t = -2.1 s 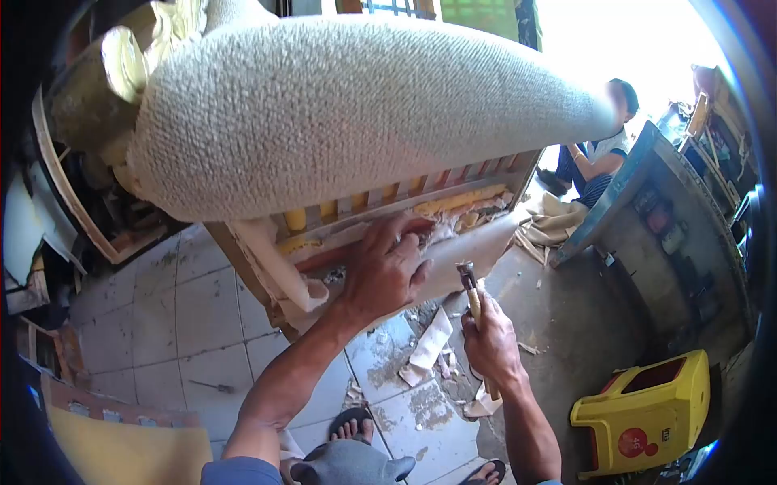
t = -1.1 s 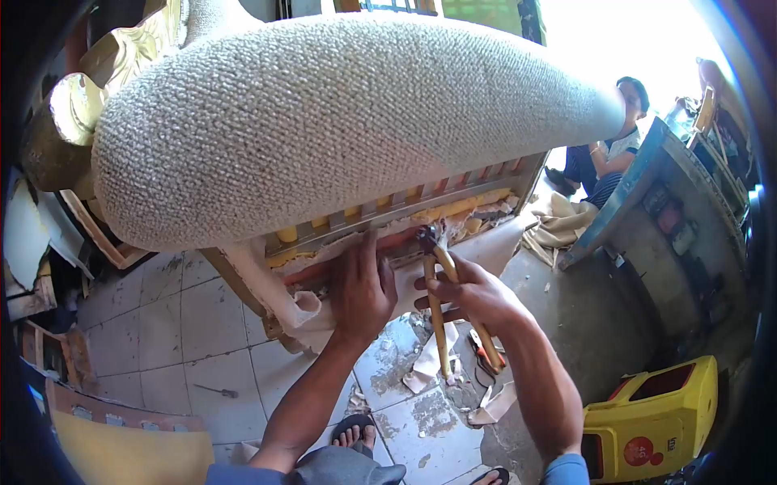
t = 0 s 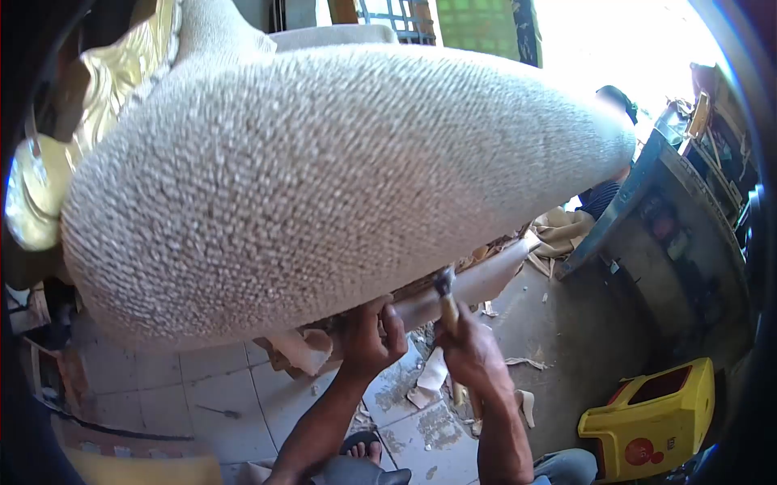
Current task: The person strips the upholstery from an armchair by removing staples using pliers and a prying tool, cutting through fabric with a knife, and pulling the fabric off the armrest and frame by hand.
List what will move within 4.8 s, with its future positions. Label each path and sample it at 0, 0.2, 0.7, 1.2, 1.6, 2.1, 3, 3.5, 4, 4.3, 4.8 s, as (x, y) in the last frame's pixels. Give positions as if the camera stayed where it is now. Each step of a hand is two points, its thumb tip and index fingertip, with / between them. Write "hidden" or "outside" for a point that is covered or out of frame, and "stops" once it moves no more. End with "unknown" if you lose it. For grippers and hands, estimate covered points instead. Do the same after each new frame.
pincers with long yellow handles: (453, 325) (451, 303) (442, 317) (449, 309) (438, 314) (436, 316) (430, 311) (415, 336) (432, 334) (426, 333) (416, 331)
left hand: (388, 305)/(388, 295) (384, 303)/(383, 294) (377, 293)/(378, 281) (378, 288)/(373, 264) (374, 298)/(368, 281) (369, 298)/(367, 287) (367, 288)/(364, 272) (361, 293)/(354, 285) (358, 290)/(350, 281) (354, 293)/(347, 283) (357, 297)/(348, 280)
right hand: (441, 325)/(445, 298) (445, 309)/(456, 257) (440, 333)/(442, 280) (436, 315)/(440, 265) (435, 331)/(435, 282) (422, 320)/(433, 267) (414, 325)/(426, 273) (408, 345)/(408, 305) (401, 322)/(402, 273) (437, 300)/(419, 259) (410, 337)/(406, 300)

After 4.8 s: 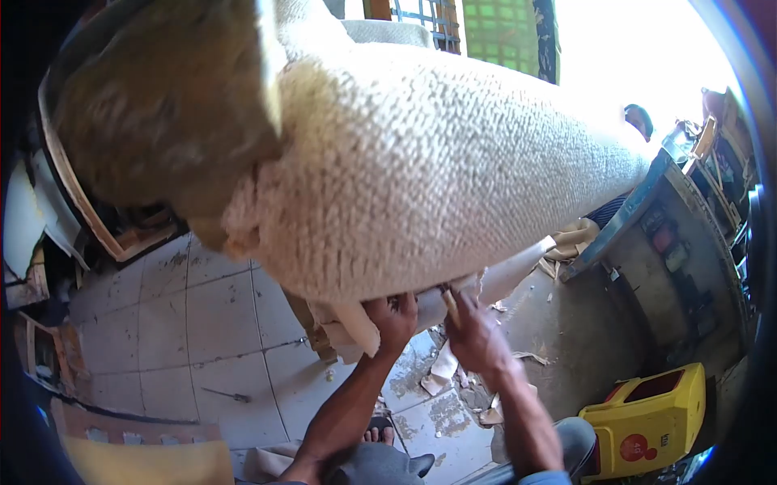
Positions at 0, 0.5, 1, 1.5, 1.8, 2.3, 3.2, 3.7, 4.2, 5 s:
pincers with long yellow handles: (455, 310) (448, 317) (447, 381) (441, 334) (445, 317) (417, 340) (425, 318) (413, 408) (419, 328) (452, 364)
left hand: (406, 275)/(398, 259) (407, 272)/(406, 258) (385, 285)/(382, 272) (384, 268)/(380, 251) (382, 276)/(389, 249) (363, 272)/(356, 262) (368, 287)/(372, 264) (342, 278)/(340, 270) (348, 290)/(348, 279) (337, 306)/(340, 296)
right hand: (449, 315)/(447, 281) (434, 290)/(429, 282) (439, 383)/(438, 381) (424, 325)/(422, 319) (408, 297)/(414, 292) (406, 353)/(415, 340) (384, 296)/(389, 291) (407, 396)/(416, 378) (395, 321)/(401, 297) (383, 342)/(393, 323)

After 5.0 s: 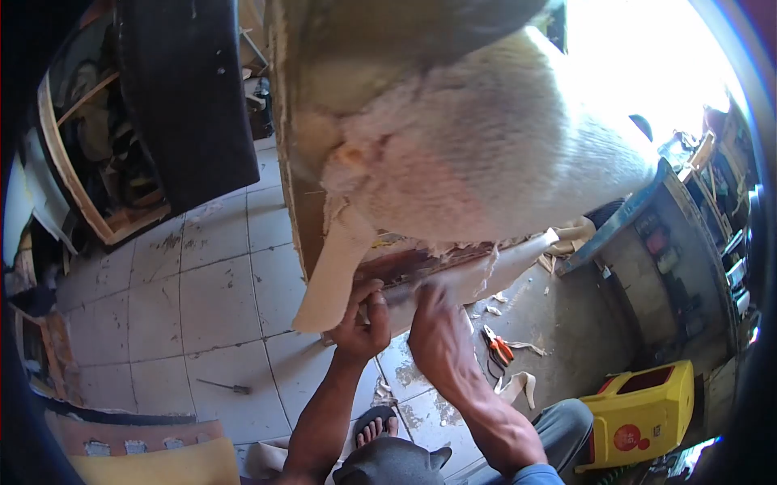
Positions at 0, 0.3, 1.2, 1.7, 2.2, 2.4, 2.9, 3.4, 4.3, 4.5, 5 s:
pincers with long yellow handles: (466, 351) (469, 359) (483, 403) stops
orange-handled pliers: (497, 346) (497, 346) (495, 342) (499, 345) (455, 255) (451, 255) (457, 345) (438, 399) stops
dark-handled screwdriver: (227, 387) (227, 387) (227, 387) (227, 387) (227, 387) (227, 387) (227, 387) (253, 378) (479, 247) (473, 245) (468, 243)
left hand: (368, 291)/(374, 281) (376, 288)/(379, 278) (429, 245)/(425, 257) (426, 246)/(427, 260) (422, 252)/(429, 260) (422, 252)/(430, 258) (342, 360)/(348, 371) (264, 381)/(263, 383) unknown
right hand: (411, 329)/(421, 310) (471, 374)/(466, 363) (498, 351)/(506, 335) (502, 351)/(505, 349) (483, 274)/(477, 246) (480, 273)/(474, 249) (452, 357)/(447, 345) (437, 375)/(434, 367) (484, 249)/(480, 239) (480, 247)/(475, 241) (478, 242)/(477, 244)

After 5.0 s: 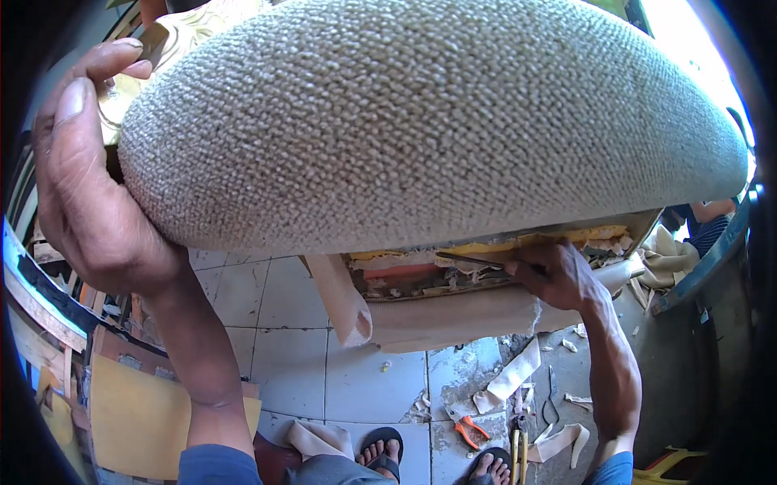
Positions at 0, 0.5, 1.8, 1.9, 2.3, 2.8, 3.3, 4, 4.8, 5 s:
dark-handled screwdriver: (488, 263) (494, 262) hidden hidden (482, 278) (473, 268) (479, 279) (436, 310) (402, 318) (447, 295)
left hand: (61, 114)/(122, 38) (56, 129)/(110, 40) (47, 112)/(119, 34) (55, 108)/(117, 32) (72, 98)/(118, 52) (57, 118)/(114, 53) (65, 106)/(120, 55) (51, 113)/(112, 49) (62, 102)/(115, 58) (60, 106)/(118, 59)
right hand: (513, 264)/(518, 266) (511, 261)/(513, 261) (496, 263)/(495, 257) (493, 276)/(495, 274) (501, 274)/(503, 274) (483, 263)/(490, 264) (500, 284)/(487, 274) (454, 323)/(451, 312) (424, 351)/(431, 333) (470, 308)/(466, 297)

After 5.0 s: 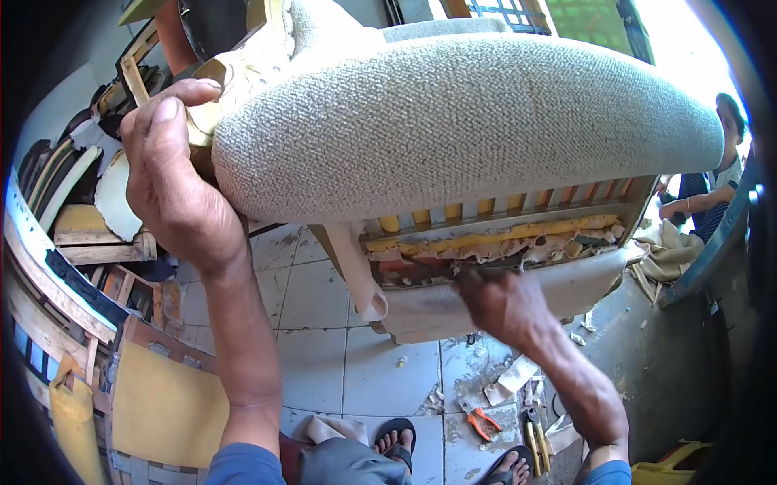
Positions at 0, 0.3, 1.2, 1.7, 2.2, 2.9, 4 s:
pincers with long yellow handles: (535, 439) (535, 439) (535, 439) (538, 440) (540, 441) (531, 438) (343, 302)
dark-handled screwdriver: (447, 274) (448, 258) (449, 253) (406, 295) (492, 422) stops
left hand: (156, 112)/(196, 85) (144, 114)/(193, 80) (144, 119)/(188, 83) (141, 126)/(189, 103) (389, 286)/(388, 267) (341, 259)/(335, 245) (336, 259)/(339, 249)
right hand: (470, 289)/(467, 280) (467, 264)/(466, 256) (470, 261)/(465, 252) (427, 335)/(431, 305) (522, 411)/(528, 400) (530, 445)/(528, 436) (412, 303)/(401, 298)

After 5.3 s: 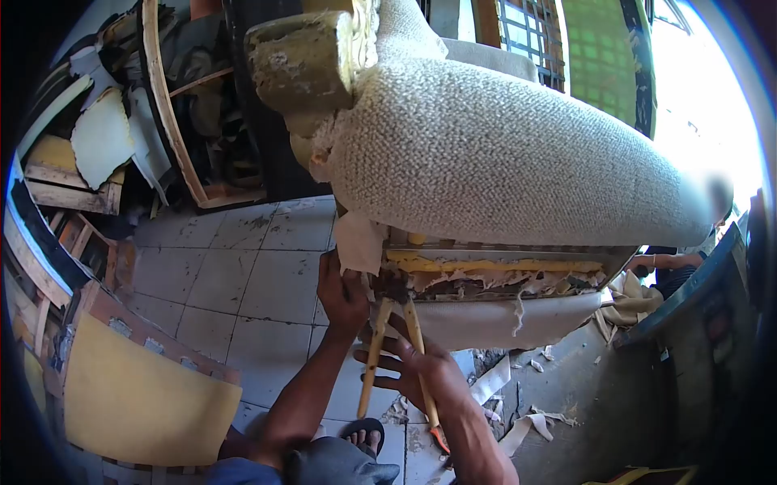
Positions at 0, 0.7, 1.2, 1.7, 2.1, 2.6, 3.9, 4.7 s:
pincers with long yellow handles: (397, 337) (393, 327) (399, 330) (399, 364) (386, 372) (386, 327) (390, 333) (387, 340)
right hand: (400, 340)/(385, 325) (378, 329)/(380, 329) (387, 332)/(394, 339) (388, 363)/(396, 357) (385, 378)/(383, 349) (382, 316)/(374, 305) (376, 349)/(386, 348) (384, 356)/(386, 331)

